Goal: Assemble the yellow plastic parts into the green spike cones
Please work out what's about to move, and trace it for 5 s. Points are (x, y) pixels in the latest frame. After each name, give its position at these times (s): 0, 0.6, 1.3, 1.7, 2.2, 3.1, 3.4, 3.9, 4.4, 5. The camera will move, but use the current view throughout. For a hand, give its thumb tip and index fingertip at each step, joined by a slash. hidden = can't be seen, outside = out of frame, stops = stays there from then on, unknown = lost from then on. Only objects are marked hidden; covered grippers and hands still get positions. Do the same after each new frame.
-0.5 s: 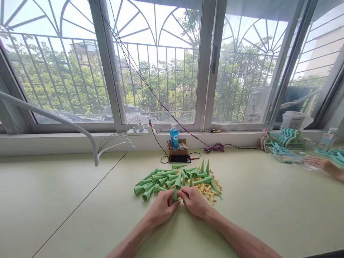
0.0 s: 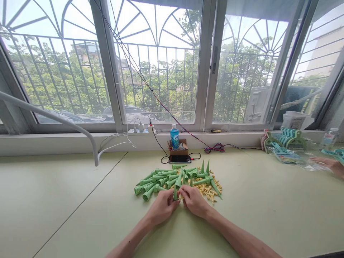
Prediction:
right hand: (180, 190)/(182, 199) (180, 190)/(181, 199) (179, 195)/(177, 193) (180, 195)/(176, 194) (180, 196)/(176, 194) (180, 199)/(176, 194) (181, 199)/(177, 195) (181, 198)/(176, 197) (181, 199)/(176, 199) (180, 198)/(176, 196)

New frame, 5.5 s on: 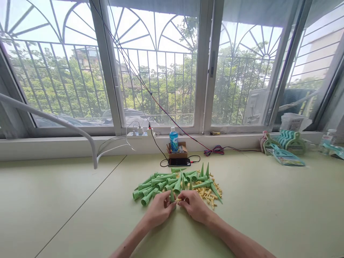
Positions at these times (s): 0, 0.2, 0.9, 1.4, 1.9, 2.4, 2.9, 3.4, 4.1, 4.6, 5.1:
right hand: (179, 202)/(177, 204) (179, 202)/(177, 205) (180, 201)/(181, 208) (180, 200)/(183, 209) (180, 199)/(184, 208) (181, 198)/(183, 209) (178, 199)/(177, 202) (178, 203)/(176, 198) (179, 203)/(177, 200) (179, 204)/(180, 205) (179, 200)/(184, 207)

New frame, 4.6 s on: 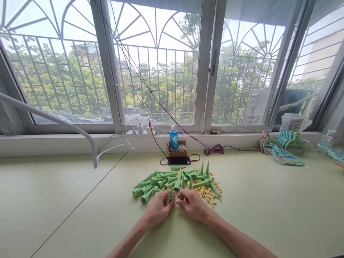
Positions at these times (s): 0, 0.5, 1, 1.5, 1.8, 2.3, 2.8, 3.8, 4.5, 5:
left hand: (173, 201)/(170, 204) (173, 202)/(171, 205) (175, 206)/(173, 207) (177, 205)/(177, 206) (177, 202)/(176, 204) (177, 201)/(173, 204) (177, 202)/(171, 205) (175, 204)/(175, 206) stops
right hand: (178, 202)/(179, 203) (179, 198)/(183, 205) (178, 196)/(185, 205) (178, 196)/(184, 207) (178, 196)/(180, 202) (179, 199)/(177, 197) (180, 199)/(179, 202) (180, 198)/(181, 205) (180, 197)/(185, 205) (180, 194)/(183, 205)

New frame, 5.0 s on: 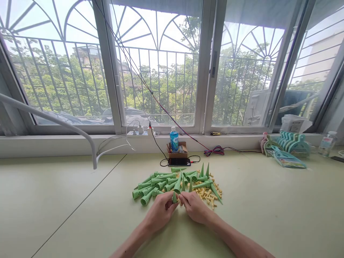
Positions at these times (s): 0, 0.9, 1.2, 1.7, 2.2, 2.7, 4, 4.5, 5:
left hand: (176, 203)/(175, 206) (179, 194)/(176, 198) (179, 196)/(175, 199) (179, 198)/(176, 200) (177, 201)/(172, 207) (176, 203)/(175, 206) (178, 200)/(177, 205) (178, 203)/(178, 207) (178, 204)/(176, 206)
right hand: (180, 195)/(183, 206) (179, 198)/(176, 192) (179, 198)/(177, 195) (179, 199)/(178, 198) (178, 198)/(180, 204) (179, 197)/(185, 205) (180, 190)/(186, 203) (181, 193)/(189, 205) (179, 194)/(180, 197)

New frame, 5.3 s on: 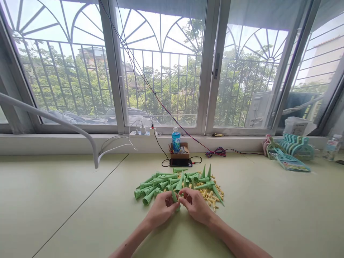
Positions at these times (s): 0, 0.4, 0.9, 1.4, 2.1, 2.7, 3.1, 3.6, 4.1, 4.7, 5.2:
right hand: (181, 198)/(178, 198) (181, 197)/(179, 199) (181, 198)/(180, 203) (181, 197)/(183, 206) (182, 196)/(187, 206) (182, 193)/(187, 207) (181, 193)/(187, 205) (179, 197)/(183, 203) (179, 196)/(188, 206) stops

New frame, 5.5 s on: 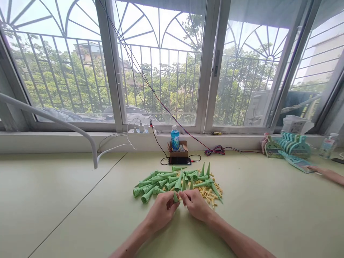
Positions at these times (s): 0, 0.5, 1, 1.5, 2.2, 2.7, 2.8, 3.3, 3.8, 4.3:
left hand: (178, 202)/(177, 207) (179, 202)/(176, 207) (180, 200)/(177, 203) (178, 203)/(176, 206) (180, 200)/(178, 206) (181, 195)/(177, 198) (181, 196)/(176, 200) (182, 201)/(177, 204) (179, 204)/(173, 208) (179, 202)/(174, 207)
right hand: (180, 192)/(187, 206) (181, 190)/(186, 203) (181, 196)/(177, 196) (182, 197)/(182, 204) (182, 193)/(187, 204) (180, 196)/(178, 194) (180, 196)/(178, 195) (181, 197)/(182, 203) (182, 195)/(187, 204) (182, 193)/(188, 202)

